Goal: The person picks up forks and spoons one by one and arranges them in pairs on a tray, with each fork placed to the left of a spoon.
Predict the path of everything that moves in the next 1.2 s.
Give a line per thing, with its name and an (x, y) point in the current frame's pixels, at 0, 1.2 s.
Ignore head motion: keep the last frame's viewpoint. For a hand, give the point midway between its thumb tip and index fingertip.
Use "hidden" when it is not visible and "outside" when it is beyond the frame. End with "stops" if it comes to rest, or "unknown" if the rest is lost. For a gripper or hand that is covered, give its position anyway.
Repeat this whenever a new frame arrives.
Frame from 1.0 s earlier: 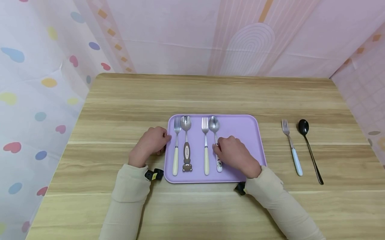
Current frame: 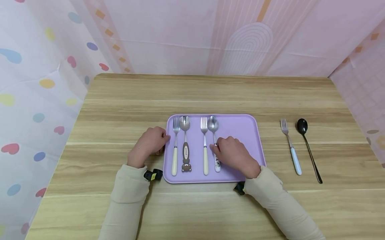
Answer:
right hand: (207, 150) (218, 144)

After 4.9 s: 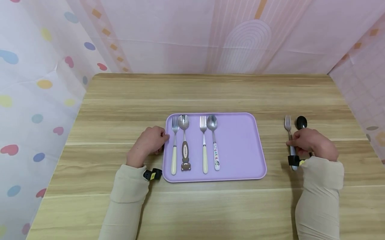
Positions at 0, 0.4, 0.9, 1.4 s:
fork with light blue handle: (291, 142) (289, 138) (279, 132) hidden
right hand: (280, 145) (279, 140) (270, 136) unknown

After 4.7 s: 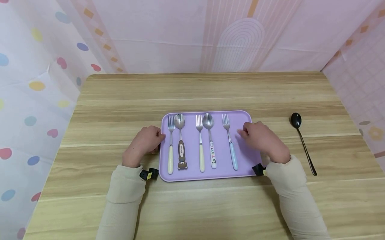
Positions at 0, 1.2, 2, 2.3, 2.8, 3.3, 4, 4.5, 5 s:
long black spoon: (303, 143) (303, 143) (303, 143) (303, 143) (304, 143) (303, 143) (302, 143) (295, 138) (285, 134)
right hand: (234, 134) (278, 127) (287, 135) (287, 138) (289, 137) (288, 136) (288, 135) (282, 131) (275, 126)

